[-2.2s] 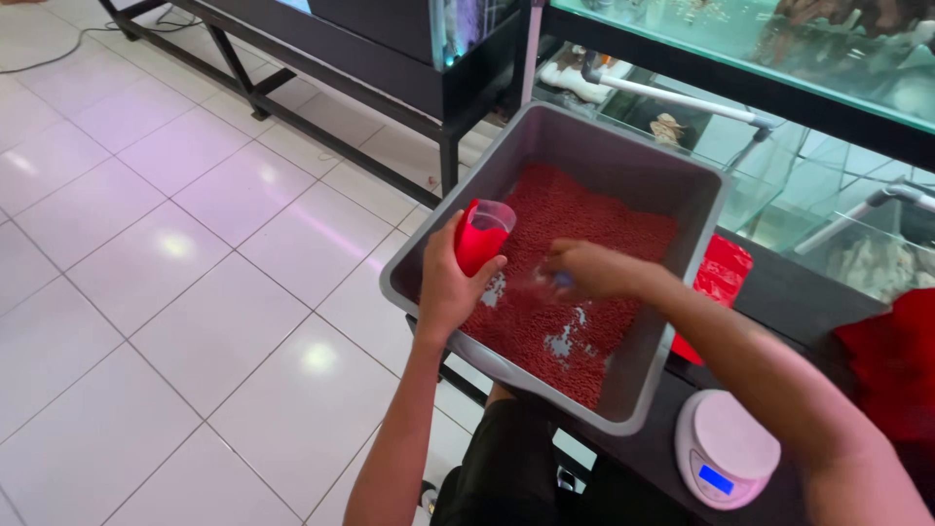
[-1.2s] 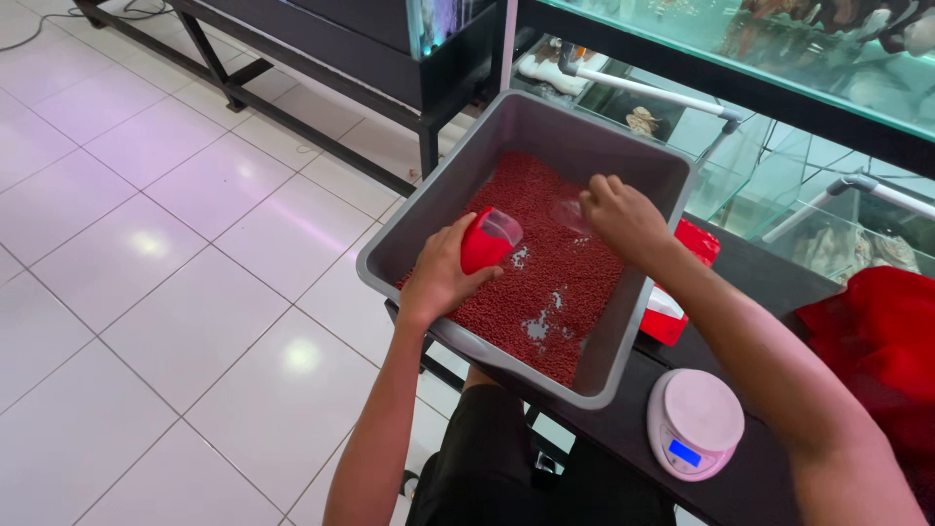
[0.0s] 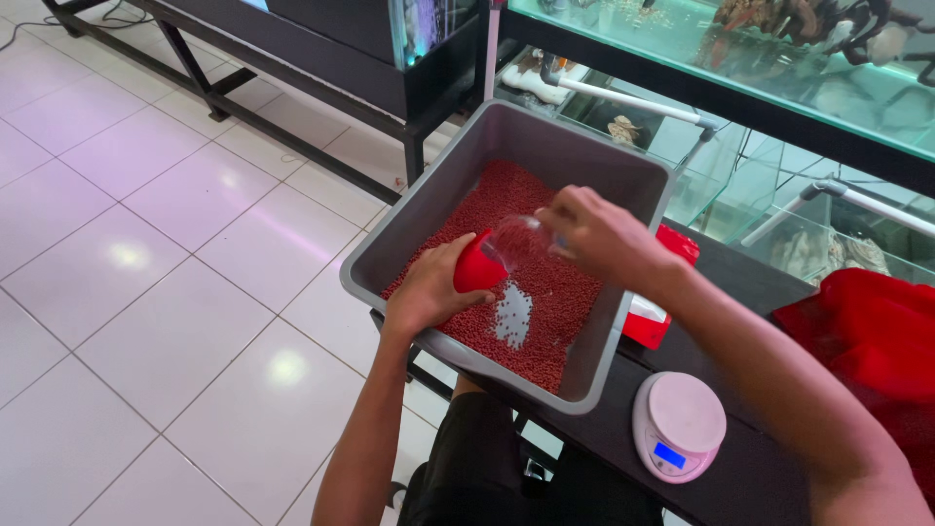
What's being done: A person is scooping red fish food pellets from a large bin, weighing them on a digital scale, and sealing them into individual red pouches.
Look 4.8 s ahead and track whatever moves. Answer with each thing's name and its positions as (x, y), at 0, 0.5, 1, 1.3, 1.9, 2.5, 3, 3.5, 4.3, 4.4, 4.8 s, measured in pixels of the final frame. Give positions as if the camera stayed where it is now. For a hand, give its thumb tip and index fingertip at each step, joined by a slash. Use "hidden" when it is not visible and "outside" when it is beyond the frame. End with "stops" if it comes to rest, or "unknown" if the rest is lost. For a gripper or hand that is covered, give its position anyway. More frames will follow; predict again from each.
red stand-up pouch: (479, 266) (472, 249) (467, 245) (469, 246) (474, 258) (474, 256) (476, 257) (475, 255) (456, 241) (460, 242) (474, 256)
clear plastic bottle scoop with blue cap: (523, 241) (528, 227) (495, 317) (534, 269) (513, 220) (522, 347) (557, 241) (515, 216) (491, 321) (498, 319) (545, 225)
left hand: (490, 301)/(473, 237) (490, 284)/(458, 223) (490, 274)/(450, 218) (489, 274)/(453, 220) (490, 291)/(463, 231) (489, 285)/(461, 229) (488, 287)/(464, 230) (487, 287)/(462, 230) (474, 263)/(438, 213) (479, 266)/(442, 215) (491, 287)/(462, 228)
right hand: (551, 251)/(544, 222) (551, 232)/(544, 220) (496, 340)/(495, 321) (552, 293)/(543, 263) (538, 234)/(531, 208) (535, 360)/(520, 348) (581, 261)/(567, 226) (541, 213)/(540, 203) (494, 328)/(495, 325) (522, 332)/(508, 315) (568, 252)/(566, 225)

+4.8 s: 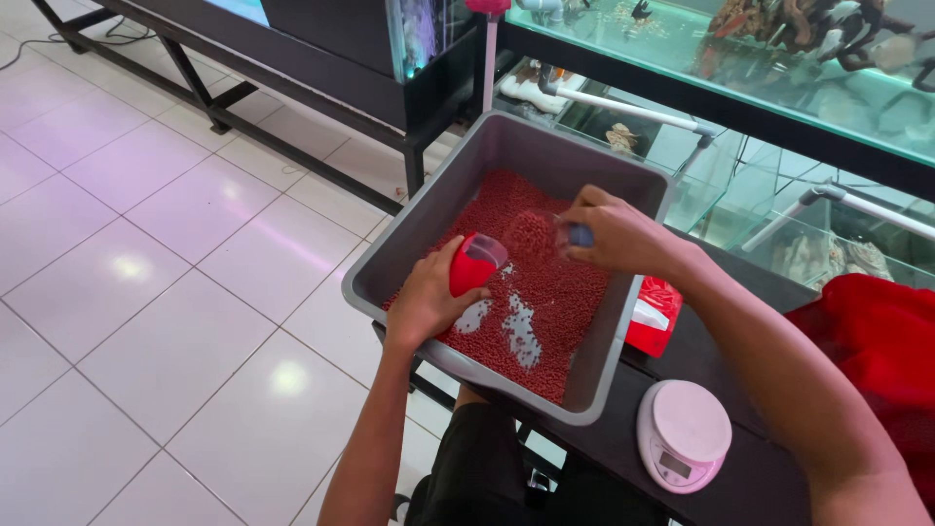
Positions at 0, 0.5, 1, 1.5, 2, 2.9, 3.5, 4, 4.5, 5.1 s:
clear plastic bottle scoop with blue cap: (545, 234) (532, 224) (547, 362) (558, 291) (510, 251) (511, 344) (554, 228) (528, 229) (543, 368) (553, 238)
right hand: (569, 260)/(566, 233) (548, 227)/(555, 216) (566, 371)/(548, 361) (579, 313)/(571, 291) (539, 257)/(539, 238) (525, 362)/(518, 350) (579, 255)/(571, 222) (550, 229)/(555, 223) (557, 365)/(544, 366) (577, 259)/(571, 239)

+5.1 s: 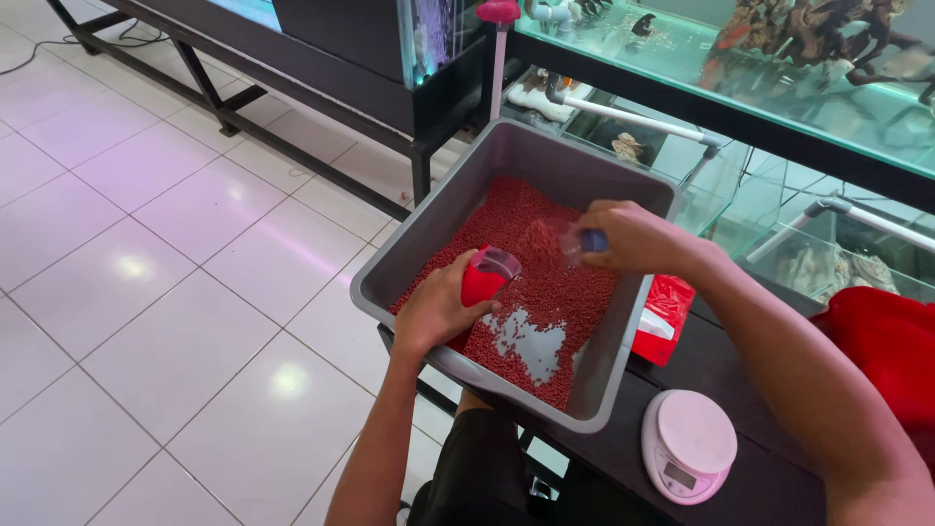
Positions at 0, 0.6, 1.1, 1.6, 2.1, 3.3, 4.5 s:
red stand-up pouch: (486, 278) (460, 256) (460, 253) (474, 262) (474, 267) (460, 256) (476, 272)
clear plastic bottle scoop with blue cap: (561, 243) (523, 223) (494, 348) (555, 244) (503, 224) (528, 281) (528, 302)
left hand: (494, 309)/(474, 253) (481, 280)/(444, 235) (482, 275)/(443, 232) (493, 290)/(459, 237) (492, 294)/(461, 241) (478, 278)/(445, 233) (488, 301)/(467, 244)
right hand: (584, 264)/(579, 244) (549, 228)/(552, 220) (507, 361)/(510, 352) (581, 273)/(574, 254) (531, 232)/(538, 218) (551, 292)/(550, 287) (563, 296)/(560, 297)

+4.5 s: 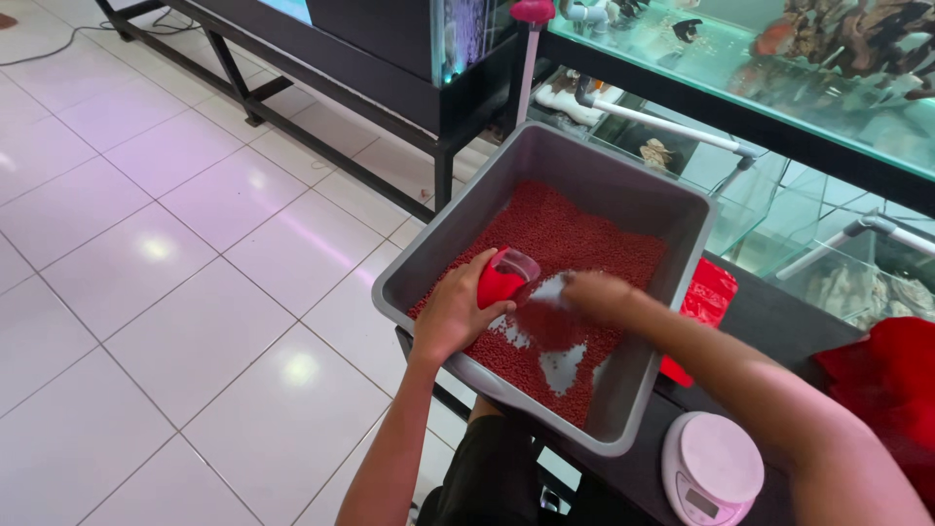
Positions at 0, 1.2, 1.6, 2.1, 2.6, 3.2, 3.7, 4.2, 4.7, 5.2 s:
red stand-up pouch: (503, 279) (506, 279) (502, 276) (505, 276) (509, 280) (503, 271) (598, 259) (777, 365) (897, 519) outside
clear plastic bottle scoop with blue cap: (551, 310) (535, 260) (571, 283) (550, 356) (567, 248) (584, 327) (571, 366) stops
left hand: (515, 309)/(495, 250) (517, 314)/(497, 252) (521, 307)/(495, 246) (522, 305)/(498, 246) (519, 314)/(505, 255) (527, 301)/(497, 239) (636, 285)/(585, 223) (768, 333)/(779, 314) (877, 477)/(893, 472) (860, 518)/(883, 502)
right hand: (587, 305)/(584, 306) (565, 266)/(569, 249) (593, 293)/(598, 279) (580, 388)/(573, 373) (598, 274)/(600, 254) (590, 347)/(593, 326) (565, 326)/(613, 252) (799, 397)/(777, 383) outside/(923, 523) outside

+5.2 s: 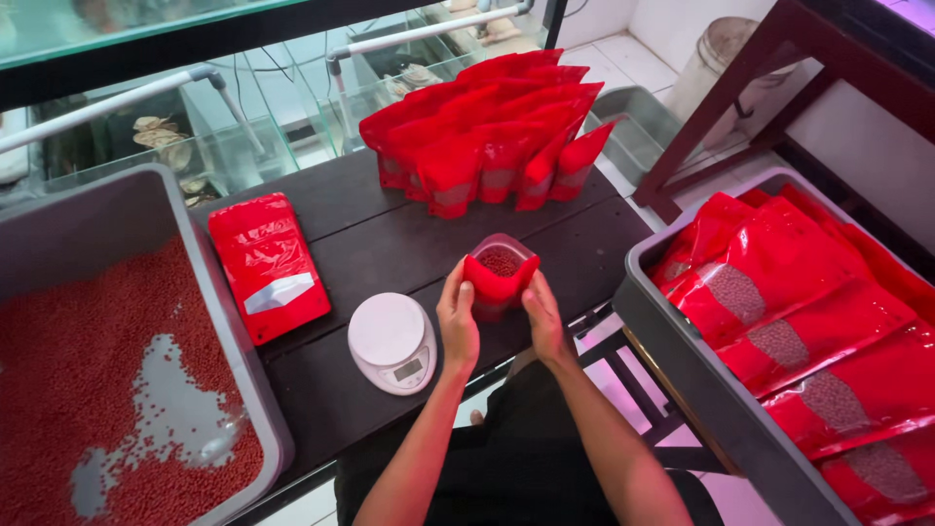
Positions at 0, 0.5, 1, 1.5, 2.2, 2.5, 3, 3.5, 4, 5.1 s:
red stand-up pouch: (498, 275) (505, 274) (505, 273) (471, 263) (377, 307) (377, 307) (377, 307) (377, 307) (377, 307) (266, 331)
left hand: (467, 282)/(467, 257) (473, 287)/(478, 262) (478, 293)/(477, 265) (438, 279)/(441, 253) (348, 329)/(347, 297) (301, 351)/(300, 320) (301, 354)/(307, 336) (317, 350)/(321, 335) (335, 361)/(323, 336) (274, 347)/(251, 320)
right hand: (519, 285)/(517, 251) (518, 283)/(515, 253) (524, 282)/(524, 249) (480, 280)/(485, 248) (390, 315)/(383, 274) (449, 283)/(430, 254) (460, 273)/(443, 264) (450, 284)/(436, 274) (442, 314)/(432, 292) (334, 361)/(313, 286)

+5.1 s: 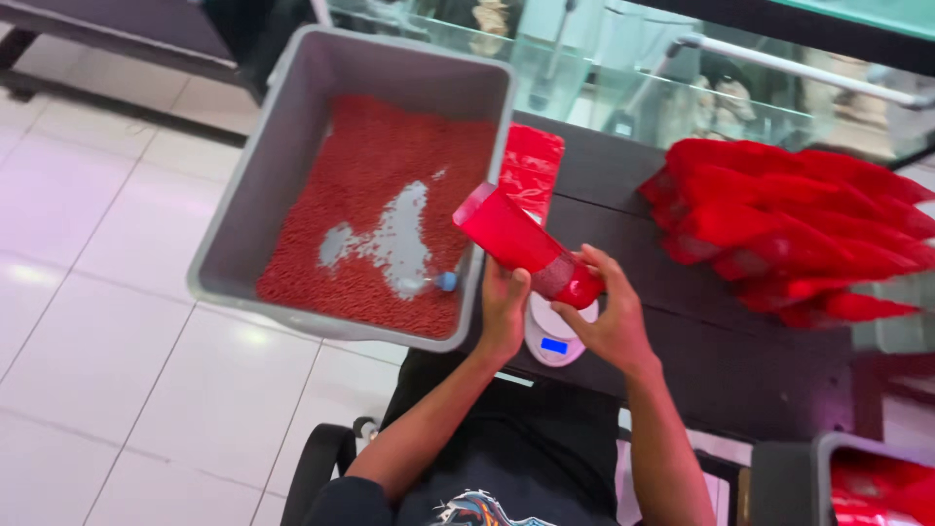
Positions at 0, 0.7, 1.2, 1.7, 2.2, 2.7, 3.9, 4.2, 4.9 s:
red stand-up pouch: (526, 248) (516, 251) (522, 253) (581, 283) (585, 296) (581, 293) (581, 293) (585, 297) (536, 268)
left hand: (529, 267)/(517, 230) (506, 260)/(507, 239) (532, 265)/(503, 236) (584, 300)/(567, 255) (587, 316)/(577, 268) (530, 284)/(540, 258) (537, 303)/(540, 275) (585, 332)/(567, 273) (528, 284)/(516, 249)
right hand: (549, 306)/(584, 245) (551, 281)/(583, 226) (541, 299)/(567, 254) (564, 312)/(583, 286) (562, 326)/(584, 296) (631, 313)/(629, 283) (597, 319)/(609, 298) (587, 315)/(598, 301) (551, 317)/(590, 274)

